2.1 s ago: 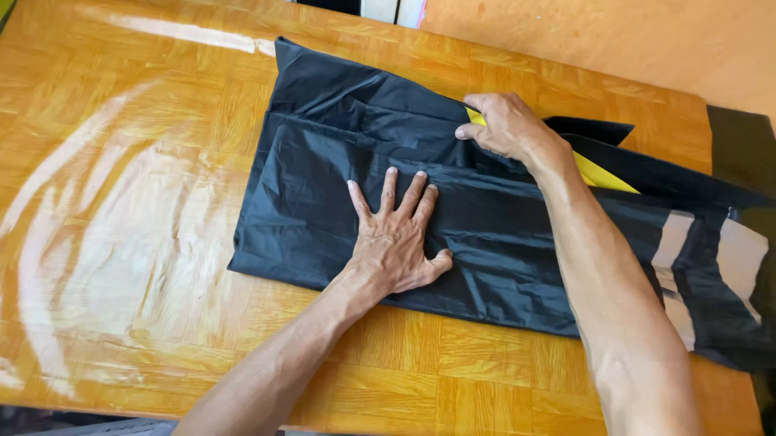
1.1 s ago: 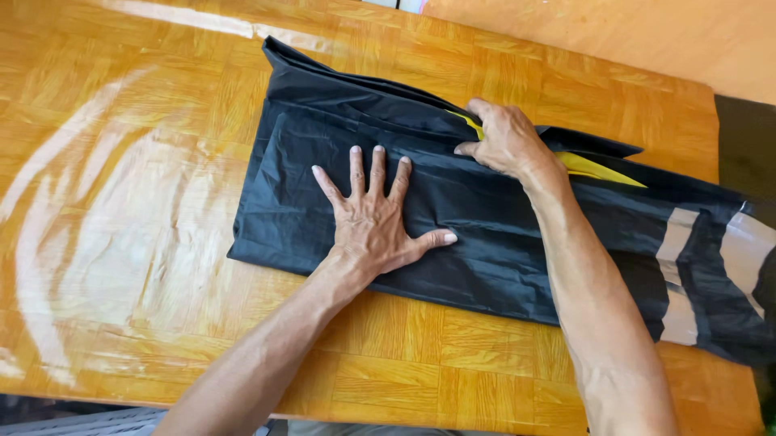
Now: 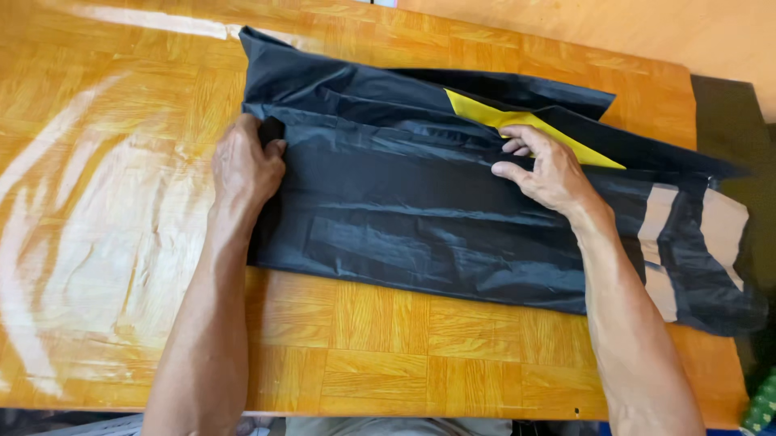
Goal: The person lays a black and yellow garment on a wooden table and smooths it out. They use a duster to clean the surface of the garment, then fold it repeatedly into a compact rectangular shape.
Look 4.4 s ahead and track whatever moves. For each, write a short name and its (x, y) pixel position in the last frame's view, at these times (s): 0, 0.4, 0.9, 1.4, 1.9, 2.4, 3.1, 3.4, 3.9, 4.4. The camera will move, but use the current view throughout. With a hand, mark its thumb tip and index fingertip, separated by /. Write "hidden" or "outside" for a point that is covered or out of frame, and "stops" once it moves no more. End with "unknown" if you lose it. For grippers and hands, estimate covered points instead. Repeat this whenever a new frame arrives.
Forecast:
black and yellow garment: (467, 194) (462, 182) (455, 177) (461, 179) (463, 178) (462, 184) (464, 179) stops
left hand: (280, 144)/(261, 130) (269, 141)/(256, 129) (268, 142)/(239, 124) (265, 139)/(259, 137) (267, 140)/(259, 137) (260, 144)/(261, 139) (346, 173)/(338, 146) (449, 225)/(435, 185) stops
right hand: (494, 170)/(501, 131) (517, 166)/(528, 138) (513, 167)/(522, 149) (478, 198)/(485, 170) (477, 200)/(483, 166) (515, 196)/(533, 153) (562, 183)/(595, 161) (561, 183)/(593, 160) (474, 159)/(506, 55) (451, 159)/(442, 69)

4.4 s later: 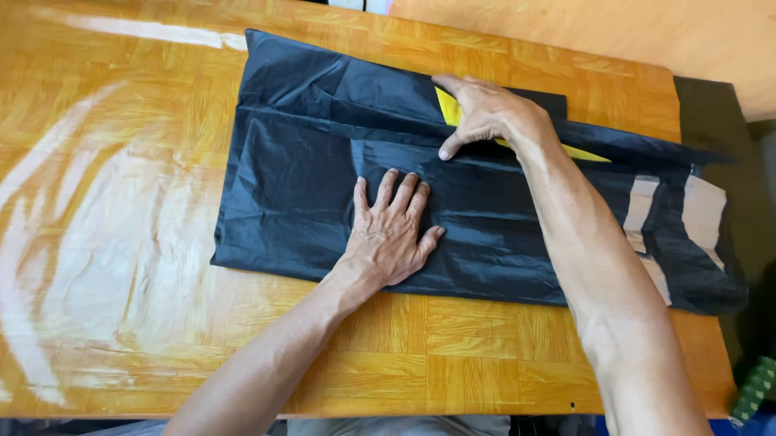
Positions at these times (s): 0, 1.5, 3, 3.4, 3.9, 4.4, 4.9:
black and yellow garment: (461, 179) (469, 230) (483, 251) (477, 244) (486, 245) (477, 253) (478, 250)
left hand: (444, 229)/(427, 184) (416, 263)/(424, 226) (421, 284)/(400, 253) (214, 189)/(231, 172) (273, 231)/(263, 202) (155, 114)/(237, 186) (247, 164)/(214, 152)
right hand: (446, 162)/(434, 75) (438, 220)/(431, 209) (399, 308)/(397, 218) (392, 306)/(383, 216) (394, 230)/(399, 181) (333, 245)/(346, 176) (330, 261)/(350, 179)

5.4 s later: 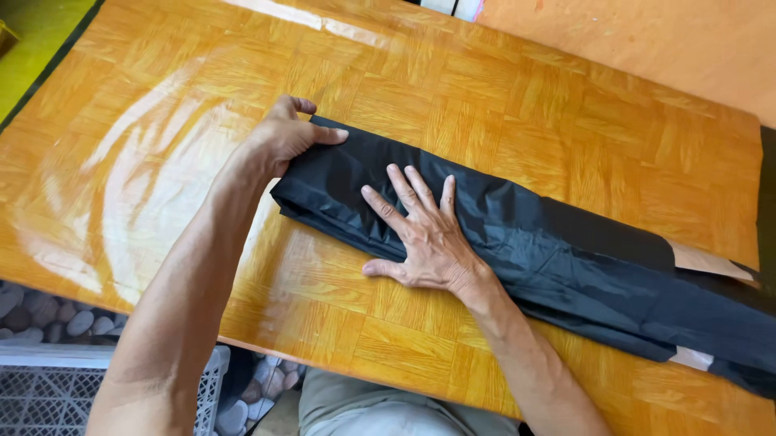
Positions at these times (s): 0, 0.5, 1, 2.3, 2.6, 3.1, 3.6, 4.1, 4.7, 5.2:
black and yellow garment: (521, 252) (524, 252) (527, 252) (537, 252) (529, 251) (528, 254) (534, 258) (541, 257) (530, 256) (538, 257)
left hand: (344, 137)/(312, 108) (350, 147)/(329, 107) (347, 146)/(340, 99) (420, 238)/(425, 171) (408, 267)/(432, 182) (402, 268)/(430, 186) (522, 303)/(544, 246) (509, 292)/(533, 242) (503, 244)/(494, 196) (414, 186)/(373, 135)
right hand: (362, 277)/(364, 190) (365, 261)/(367, 188) (367, 237)/(381, 178) (454, 227)/(502, 188) (500, 310)/(537, 231) (525, 316)/(561, 259) (523, 316)/(554, 261) (502, 240)/(522, 199) (568, 255)/(613, 226) (569, 258)/(615, 228)

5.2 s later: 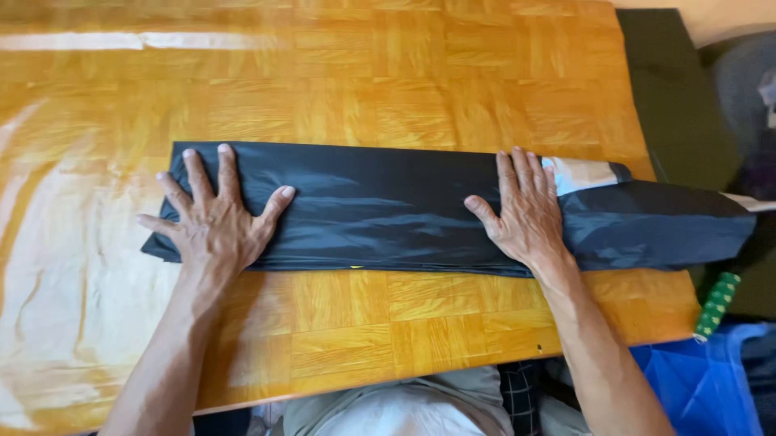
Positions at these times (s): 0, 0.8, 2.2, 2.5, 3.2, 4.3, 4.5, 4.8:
black and yellow garment: (436, 212) (360, 221) (346, 226) (343, 228) (385, 215) (380, 221) stops
left hand: (286, 189)/(226, 152) (282, 238)/(268, 178) (486, 230)/(493, 179) (487, 231)/(492, 179) (448, 237)/(441, 173) (247, 219)/(200, 176) (234, 216)/(185, 176) (212, 226)/(150, 183)
right hand: (468, 200)/(501, 154) (408, 205)/(439, 150) (639, 170)/(652, 157) (654, 197)/(720, 179) (440, 196)/(439, 154) (266, 257)/(261, 189) (270, 259)/(268, 192) (270, 260)/(268, 191)

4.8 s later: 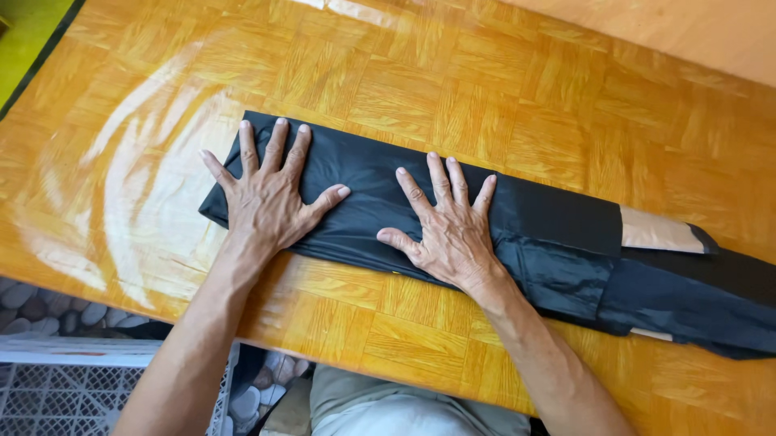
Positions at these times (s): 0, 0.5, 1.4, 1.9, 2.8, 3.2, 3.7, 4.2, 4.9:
black and yellow garment: (497, 236) (504, 241) (543, 249) (542, 249) (535, 247) (482, 247) (392, 176) (398, 162) (335, 201)
left hand: (346, 187)/(305, 129) (352, 190)/(310, 124) (325, 127)/(302, 107) (337, 162)/(339, 131) (316, 211)/(311, 184) (247, 275)/(239, 250) unknown
right hand: (380, 236)/(400, 172) (387, 237)/(406, 174) (426, 236)/(458, 177) (419, 248)/(457, 176) (475, 319)/(440, 311) (448, 288)/(457, 293) (416, 209)/(433, 200) (447, 183)/(462, 166) (609, 200)/(656, 185)

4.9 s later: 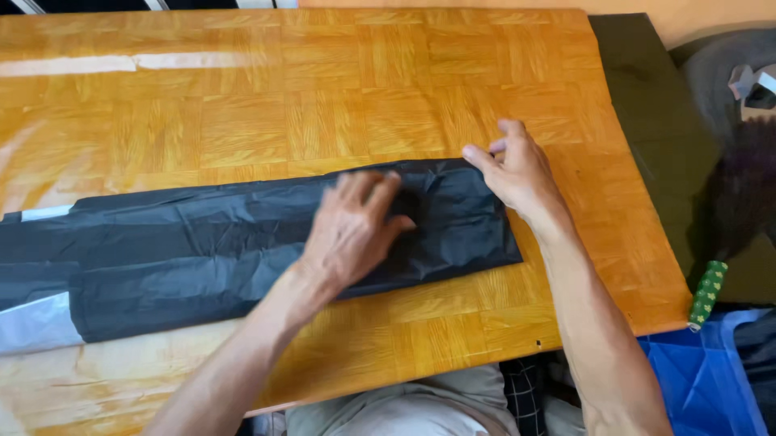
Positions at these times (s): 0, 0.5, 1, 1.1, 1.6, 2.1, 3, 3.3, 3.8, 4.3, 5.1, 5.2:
black and yellow garment: (206, 252) (214, 249) (211, 249) (208, 251) (211, 248) (212, 250) (247, 239) (256, 237) (246, 238) (250, 243) (266, 232) (260, 232)
left hand: (407, 234)/(401, 185) (406, 205)/(405, 175) (401, 199)/(401, 172) (398, 198)/(398, 179) (392, 193)/(392, 196) (392, 193)/(400, 190) (415, 177)/(402, 172) (409, 176)/(389, 168) (393, 187)/(383, 145) (334, 216)/(310, 169) (464, 222)/(465, 174) (464, 231)/(463, 180)
right hand: (463, 151)/(496, 124) (470, 183)/(490, 166) (472, 185)/(498, 176) (462, 183)/(490, 175) (466, 168)/(498, 147) (423, 201)/(442, 161) (431, 201)/(452, 160) (424, 207)/(445, 164) (423, 206)/(445, 162) (422, 207)/(447, 164) (463, 188)/(481, 154) (478, 183)/(501, 157)

